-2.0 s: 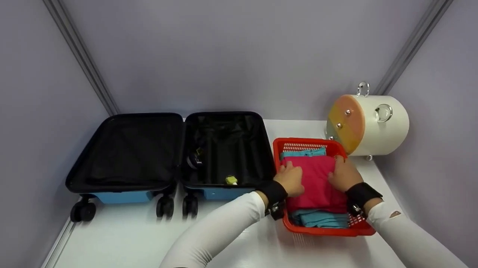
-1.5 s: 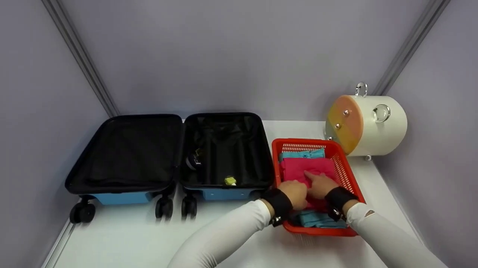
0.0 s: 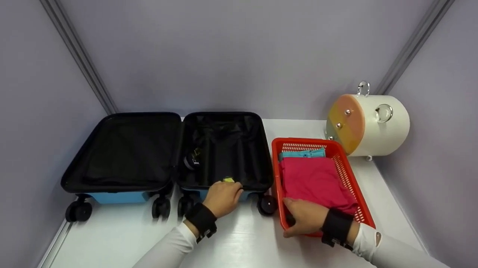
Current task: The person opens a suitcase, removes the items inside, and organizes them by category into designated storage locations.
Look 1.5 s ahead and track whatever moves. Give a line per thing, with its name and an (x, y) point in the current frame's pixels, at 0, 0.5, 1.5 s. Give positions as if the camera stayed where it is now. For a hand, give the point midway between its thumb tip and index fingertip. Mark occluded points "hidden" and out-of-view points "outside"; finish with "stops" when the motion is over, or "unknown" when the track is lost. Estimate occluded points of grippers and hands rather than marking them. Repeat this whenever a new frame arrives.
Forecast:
red plastic basket: (320, 187) (318, 178) (306, 146)
right hand: (283, 215) (283, 206) (283, 181)

